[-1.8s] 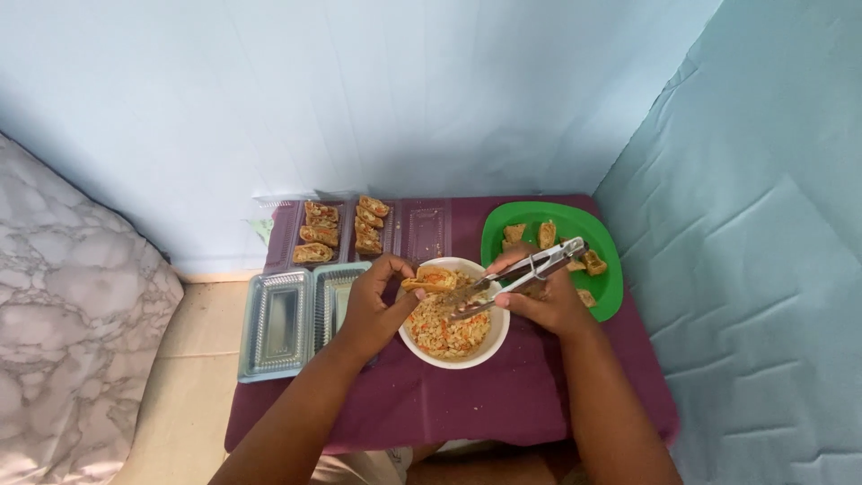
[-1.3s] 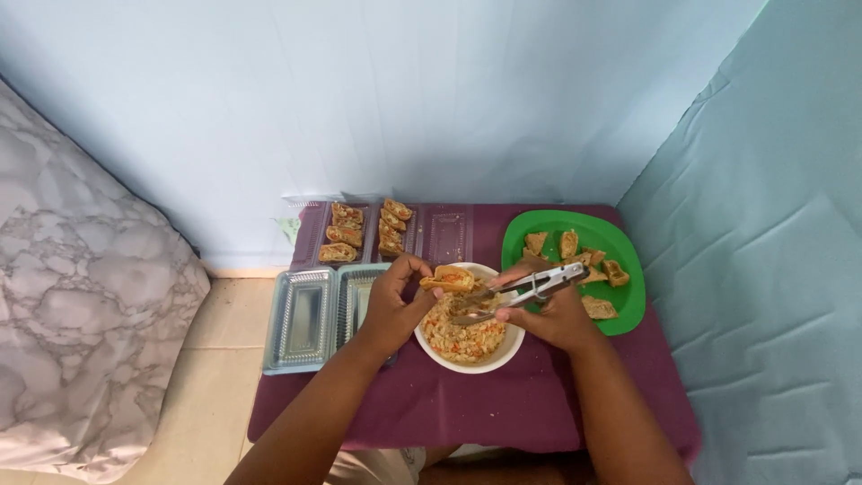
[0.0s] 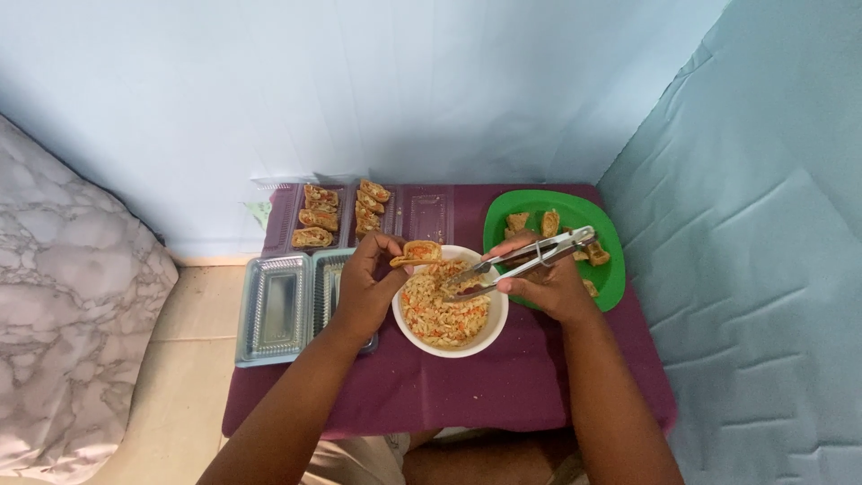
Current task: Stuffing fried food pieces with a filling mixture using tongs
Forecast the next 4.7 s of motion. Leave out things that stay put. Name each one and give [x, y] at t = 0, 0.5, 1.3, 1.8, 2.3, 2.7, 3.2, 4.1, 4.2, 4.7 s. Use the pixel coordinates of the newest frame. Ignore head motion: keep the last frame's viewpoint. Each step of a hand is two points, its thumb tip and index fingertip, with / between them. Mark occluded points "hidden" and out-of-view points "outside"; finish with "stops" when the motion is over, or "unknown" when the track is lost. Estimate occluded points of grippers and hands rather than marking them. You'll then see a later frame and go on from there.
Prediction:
metal tongs: [519, 264] [514, 264] [492, 290] [494, 278] [513, 272] [514, 263] [513, 265] [523, 256] [526, 254] [493, 278]
right hand: [491, 286]/[494, 257] [487, 289]/[491, 257] [467, 320]/[467, 291] [466, 305]/[469, 280] [485, 303]/[486, 274] [481, 288]/[487, 256] [487, 291]/[491, 259] [505, 276]/[509, 240] [509, 273]/[513, 239] [467, 309]/[469, 278]

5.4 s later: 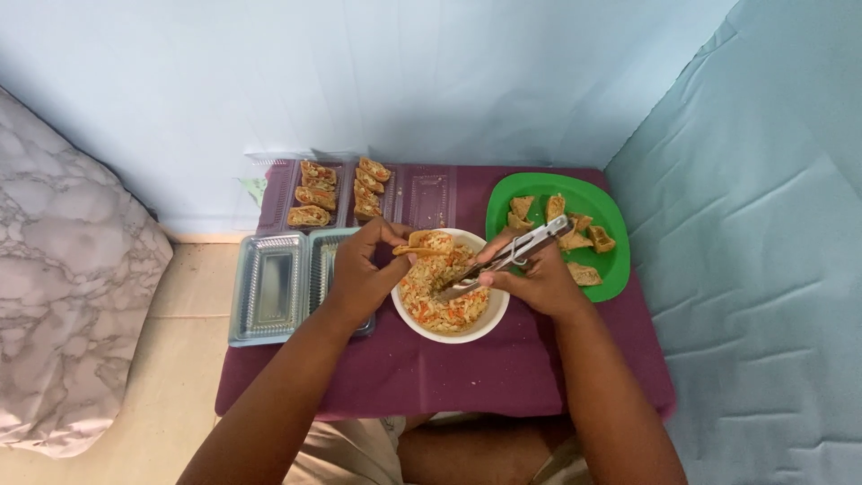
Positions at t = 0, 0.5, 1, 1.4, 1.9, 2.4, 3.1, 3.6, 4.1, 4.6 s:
metal tongs: [504, 260] [532, 240] [520, 246] [520, 245] [509, 253] [530, 239] [538, 234] stops
right hand: [477, 284]/[480, 261] [513, 256]/[517, 231] [493, 268]/[500, 243] [488, 265]/[496, 243] [482, 279]/[486, 258] [509, 254]/[513, 226] [520, 245]/[526, 226] [518, 252]/[523, 234] [517, 244]/[521, 230] [514, 241]/[521, 227]

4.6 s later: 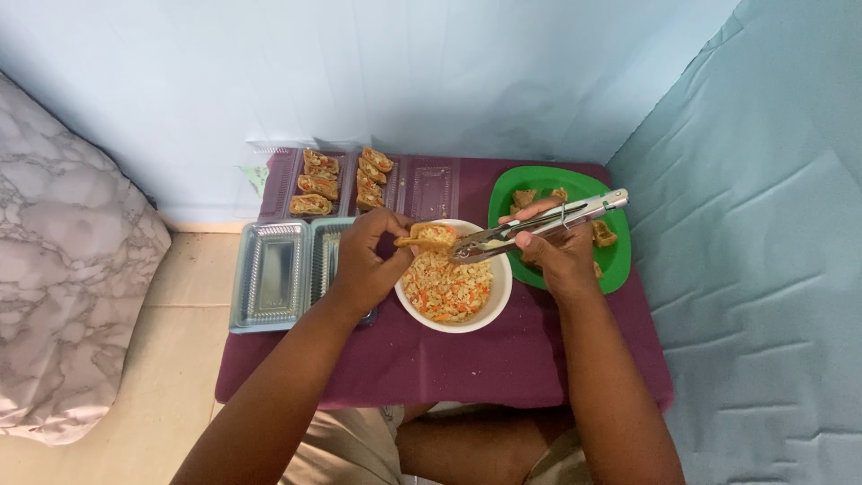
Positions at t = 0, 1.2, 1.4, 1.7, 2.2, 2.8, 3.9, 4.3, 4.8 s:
metal tongs: [539, 226] [517, 238] [496, 253] [519, 241] [511, 246] [544, 227] [541, 226] [537, 230] [551, 224]
right hand: [517, 236]/[525, 223] [484, 258]/[492, 231] [469, 283]/[476, 251] [488, 262]/[493, 235] [482, 270]/[485, 248] [536, 235]/[539, 214] [528, 234]/[533, 216] [516, 243]/[523, 222] [533, 228]/[541, 216]

